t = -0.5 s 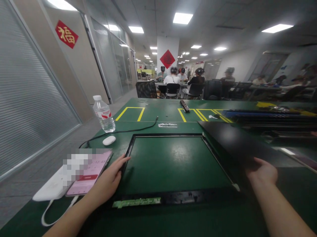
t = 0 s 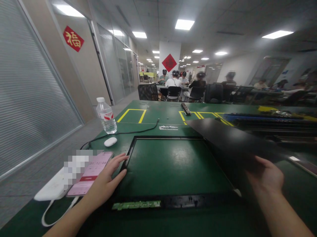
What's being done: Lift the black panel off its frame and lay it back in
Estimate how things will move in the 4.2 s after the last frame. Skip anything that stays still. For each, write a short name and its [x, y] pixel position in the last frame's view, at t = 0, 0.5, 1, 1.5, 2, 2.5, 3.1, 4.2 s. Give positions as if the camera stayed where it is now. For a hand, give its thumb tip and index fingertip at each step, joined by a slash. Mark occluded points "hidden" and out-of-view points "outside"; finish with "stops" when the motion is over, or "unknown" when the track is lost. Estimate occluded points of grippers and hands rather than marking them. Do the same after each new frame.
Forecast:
flat black display panel: [237, 143] [191, 153] [165, 157] [164, 156] [168, 159] [162, 159] [169, 161] [169, 161]
left hand: [127, 169]/[129, 158] [118, 159]/[127, 153] [112, 165]/[117, 150] [119, 162]/[119, 148] [129, 170]/[125, 153] [120, 166]/[118, 153] [131, 171]/[127, 155] [132, 175]/[128, 156]
right hand: [252, 158]/[256, 155] [240, 158]/[240, 161] [220, 163]/[209, 155] [224, 157]/[218, 150] [223, 155]/[219, 150] [220, 156]/[216, 151] [222, 156]/[219, 153] [218, 159]/[216, 156]

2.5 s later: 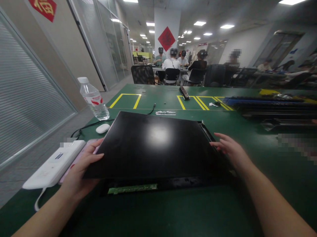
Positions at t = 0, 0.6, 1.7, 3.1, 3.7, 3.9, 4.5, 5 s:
flat black display panel: [158, 145] [165, 146] [165, 146] [167, 146] stops
left hand: [110, 154]/[109, 140] [123, 158]/[120, 141] [125, 161]/[122, 143] [124, 162]/[122, 143] [125, 161]/[122, 143] [125, 161]/[122, 143] [121, 152]/[123, 142] [125, 160]/[126, 151]
right hand: [218, 139]/[214, 135] [221, 139]/[217, 137] [215, 143]/[214, 140] [213, 144]/[213, 139] [217, 143]/[216, 139] stops

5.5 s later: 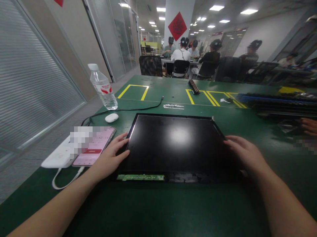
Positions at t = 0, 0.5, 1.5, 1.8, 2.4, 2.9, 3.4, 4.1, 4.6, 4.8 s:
left hand: [129, 149]/[132, 140] [130, 149]/[133, 138] [128, 170]/[137, 154] [127, 169]/[138, 155] [130, 156]/[132, 146] [128, 152]/[132, 143] [127, 151]/[130, 138] [126, 151]/[131, 139] [125, 149]/[132, 138] [126, 147]/[131, 135]
right hand: [226, 141]/[224, 139] [226, 141]/[225, 140] [220, 146]/[214, 142] [220, 147]/[214, 143] [227, 144]/[224, 141] [228, 149]/[222, 143] stops

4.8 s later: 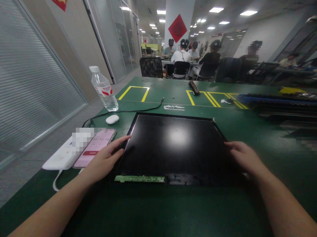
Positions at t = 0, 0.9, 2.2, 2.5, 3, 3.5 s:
left hand: [127, 149]/[132, 136] [133, 152]/[128, 135] [129, 148]/[130, 132] [128, 151]/[131, 134] [126, 151]/[129, 134] [124, 148]/[126, 131]

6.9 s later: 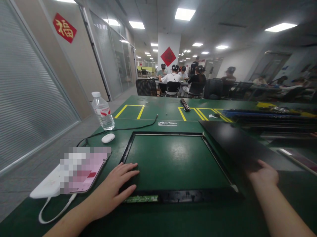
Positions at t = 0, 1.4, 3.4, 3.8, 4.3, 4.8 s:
flat black display panel: hidden [242, 146] [242, 146] [242, 144] [216, 139] [190, 152]
left hand: [133, 186]/[140, 173] [131, 183]/[141, 174] [135, 191]/[141, 176] [134, 190]/[141, 175] [134, 180]/[137, 157] [117, 164]/[129, 154]

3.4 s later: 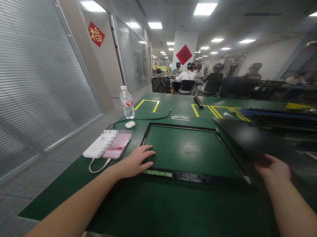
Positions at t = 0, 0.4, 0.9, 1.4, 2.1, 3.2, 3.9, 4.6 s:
flat black display panel: [258, 142] [257, 139] [229, 131] [202, 137] [195, 141] [180, 139] [181, 142] [182, 144]
left hand: [152, 163]/[157, 154] [152, 163]/[157, 154] [153, 153]/[155, 138] [141, 139]/[149, 134] [144, 144]/[147, 131] [138, 140]/[143, 128] [144, 148]/[145, 136] [146, 149]/[147, 139]
right hand: [262, 157]/[269, 153] [275, 152]/[281, 150] [268, 146]/[270, 140] [257, 147]/[256, 142] unknown

